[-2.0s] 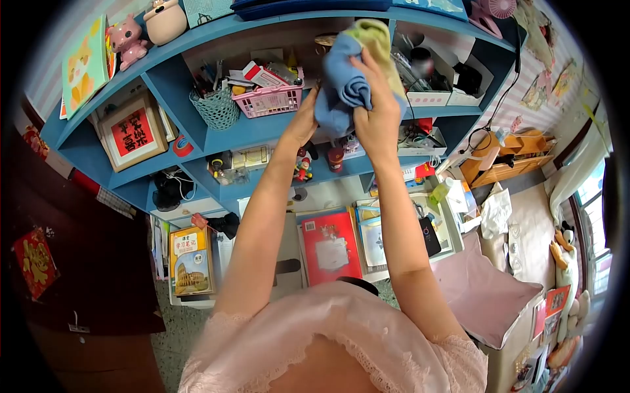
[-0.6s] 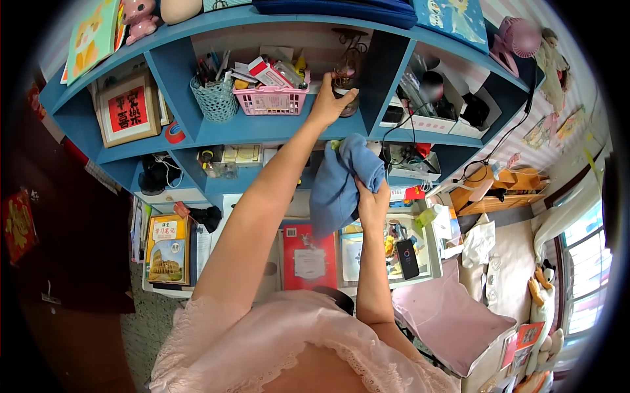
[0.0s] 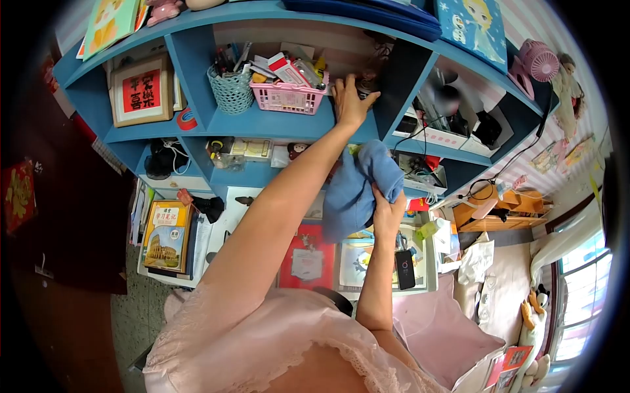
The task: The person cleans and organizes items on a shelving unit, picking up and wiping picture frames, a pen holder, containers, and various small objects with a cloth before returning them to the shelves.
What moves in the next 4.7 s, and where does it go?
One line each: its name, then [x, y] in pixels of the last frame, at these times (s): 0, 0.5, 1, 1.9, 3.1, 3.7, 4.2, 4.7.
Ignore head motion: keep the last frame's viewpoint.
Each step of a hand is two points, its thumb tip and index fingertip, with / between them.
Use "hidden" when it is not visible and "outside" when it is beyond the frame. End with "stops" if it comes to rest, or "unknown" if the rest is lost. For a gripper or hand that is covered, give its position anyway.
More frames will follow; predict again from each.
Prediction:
blue and yellow cleaning cloth: [359, 187] [354, 185] [346, 189] [336, 181] [316, 184] [360, 186] [367, 178] [365, 164]
pink plastic basket of supplies: [288, 91] [288, 91] [304, 98] [314, 111] stops
small flat white packet: [262, 66] [262, 66] [262, 66] [275, 74] [254, 103] hidden hidden hidden
left hand: [377, 96]/[355, 74] [329, 110]/[319, 90] [301, 96]/[300, 89] [275, 85]/[279, 77] [253, 110]/[253, 107] [351, 76]/[351, 68] [359, 70]/[348, 63] [302, 119]/[277, 70]
right hand: [375, 185]/[382, 174] [371, 186]/[376, 174] [362, 188]/[370, 172] [352, 178]/[360, 165] [330, 180]/[336, 166] [375, 189]/[383, 178] [383, 180]/[391, 168] [382, 162]/[389, 151]

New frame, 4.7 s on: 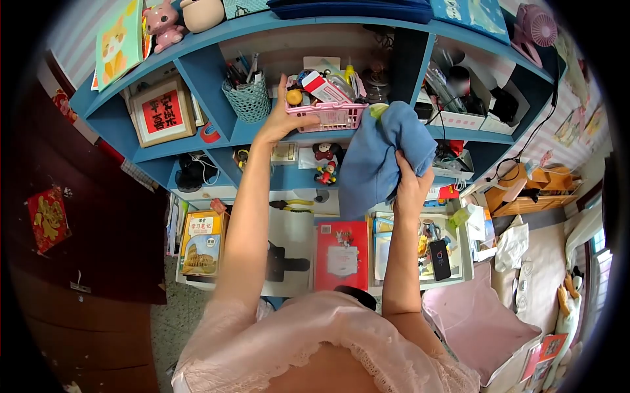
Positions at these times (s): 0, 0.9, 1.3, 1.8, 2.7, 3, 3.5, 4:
blue and yellow cleaning cloth: [384, 155] [351, 123] [308, 164] [352, 170] [385, 179] [382, 180] [347, 175] [268, 167]
pink plastic basket of supplies: [327, 108] [219, 185] [224, 186] [276, 189] [329, 96] [325, 92] stops
teal woven pen holder: [247, 97] [247, 97] [247, 97] [247, 97] [247, 97] [249, 93] [261, 119] [249, 161]
left hand: [318, 119]/[287, 75] [222, 213]/[180, 168] [227, 210]/[188, 161] [266, 220]/[240, 148] [326, 105]/[293, 71] [263, 96]/[238, 81] [266, 140]/[242, 128] [257, 183]/[227, 140]
right hand: [399, 152]/[406, 140] [310, 109]/[310, 93] [316, 154]/[313, 133] [343, 183]/[351, 166] [399, 180]/[412, 169] [394, 181]/[407, 168] [355, 177]/[367, 162] [270, 190]/[269, 153]

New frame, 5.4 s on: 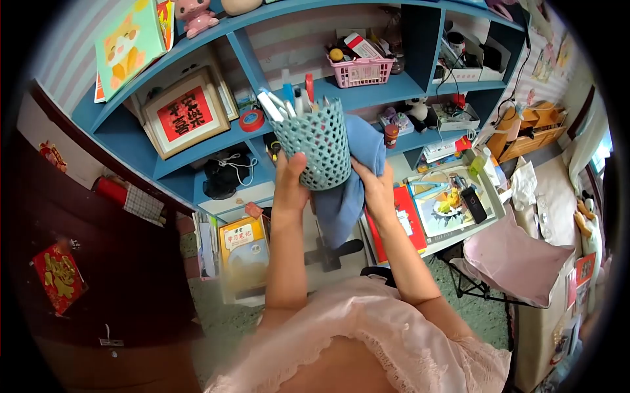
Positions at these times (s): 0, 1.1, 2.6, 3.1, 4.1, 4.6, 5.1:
blue and yellow cleaning cloth: [356, 172] [328, 96] [262, 59] [283, 37] [396, 141] [420, 139] [438, 137]
pink plastic basket of supplies: [361, 66] [361, 66] [361, 66] [361, 66] [361, 66] [362, 68] [347, 71]
teal woven pen holder: [315, 143] [265, 186] [260, 158] [264, 142] [292, 75] stops
left hand: [292, 154]/[302, 130] [269, 200]/[246, 173] [263, 174]/[238, 153] [272, 157]/[240, 134] [307, 83]/[276, 78] [331, 66]/[321, 69] [315, 64]/[314, 70]
right hand: [353, 162]/[352, 147] [298, 107]/[287, 95] [279, 66]/[242, 37] [277, 33]/[254, 18] [409, 129]/[406, 114] [430, 131]/[427, 115] [449, 128]/[448, 116]

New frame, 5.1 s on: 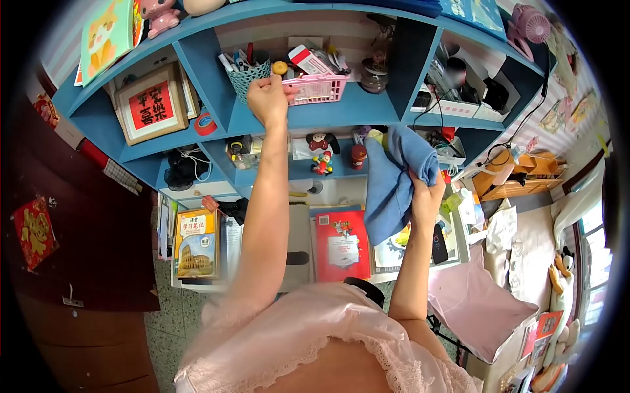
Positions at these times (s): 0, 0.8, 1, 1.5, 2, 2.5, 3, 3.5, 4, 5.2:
blue and yellow cleaning cloth: [397, 177] [371, 177] [380, 177] [433, 179] [504, 177] [502, 159] [501, 162] [510, 123] [493, 129] [506, 154]
thin black cable: [433, 106] [433, 106] [433, 106] [433, 106] [447, 91] [478, 65] [479, 77] [494, 70] stops
small dark jar with red and white label: [456, 72] [456, 72] [456, 72] [456, 72] [456, 72] [456, 72] [456, 72] [476, 80] [501, 87] [501, 87]
left hand: [277, 72]/[276, 78] [293, 110]/[277, 101] [378, 157]/[364, 130] [425, 140]/[424, 130] [435, 113]/[428, 100] [453, 50]/[449, 43] [447, 80]/[442, 57] [459, 75]/[455, 58] [466, 56]/[469, 47] [478, 90]/[478, 86]
right hand: [412, 169]/[416, 155] [386, 166]/[391, 151] [390, 172]/[394, 158] [428, 184]/[439, 163] [509, 178]/[508, 167] [508, 159]/[507, 150] [507, 162]/[506, 153] [506, 134]/[523, 120] [495, 142]/[504, 123] [509, 157]/[513, 152]

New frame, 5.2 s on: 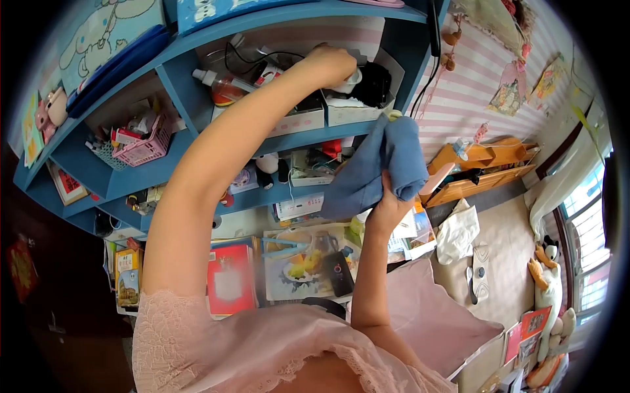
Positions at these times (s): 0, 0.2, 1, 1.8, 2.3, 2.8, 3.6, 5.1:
blue and yellow cleaning cloth: [381, 165] [389, 169] [374, 172] [381, 179] [377, 174] [360, 171] [350, 172] [274, 174]
small dark jar with red and white label: [270, 77] [270, 77] [274, 75] [354, 57] [351, 74] [339, 69] stops
clear spray bottle: [231, 85] [231, 85] [231, 85] [231, 85] [231, 85] [253, 98] [265, 147] [165, 111]
left hand: [337, 84]/[339, 79] [336, 94]/[334, 88] [268, 89]/[285, 62] [357, 63]/[353, 34] [353, 74]/[359, 50] [234, 108]/[244, 85] [234, 153]/[242, 133] [174, 153]/[176, 147]
right hand: [383, 170]/[400, 159] [400, 174]/[409, 167] [382, 178]/[400, 168] [389, 187]/[404, 176] [383, 181]/[399, 168] [365, 177]/[381, 164] [360, 178]/[379, 165] [276, 182]/[305, 163]

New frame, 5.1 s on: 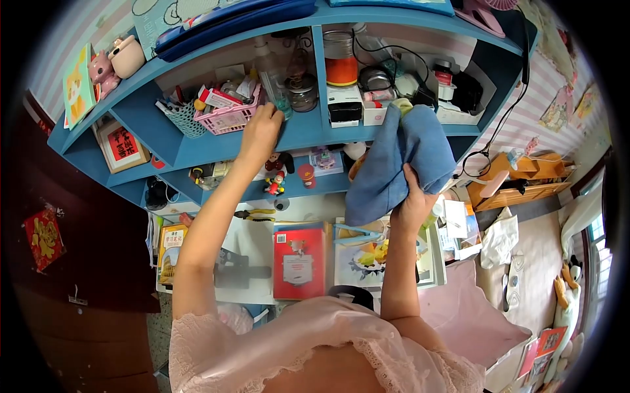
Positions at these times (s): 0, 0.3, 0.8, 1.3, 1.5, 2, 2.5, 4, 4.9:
blue and yellow cleaning cloth: [401, 159] [418, 166] [440, 175] [447, 172] [442, 173] [413, 167] [384, 165] [465, 183] [485, 187]
thin black cable: [396, 47] [396, 47] [396, 47] [396, 47] [396, 47] [396, 47] [396, 47] [392, 96] [395, 115]
clear bottle with white screw cap: [372, 45] [372, 45] [383, 48] [392, 44] [407, 54] [290, 129] [262, 107] [293, 94] [293, 94]
left hand: [275, 124]/[279, 118] [285, 122]/[283, 118] [394, 36]/[375, 18] [400, 57]/[389, 33] [415, 66]/[410, 44] [261, 135]/[233, 117] [268, 98]/[252, 84] [377, 112]/[385, 92] [383, 81]/[377, 82]
right hand: [407, 166]/[426, 153] [426, 173]/[442, 163] [451, 181]/[462, 170] [457, 179]/[465, 165] [452, 180]/[461, 168] [423, 172]/[434, 158] [393, 171]/[410, 157] [477, 190]/[482, 182] [498, 193]/[502, 185]

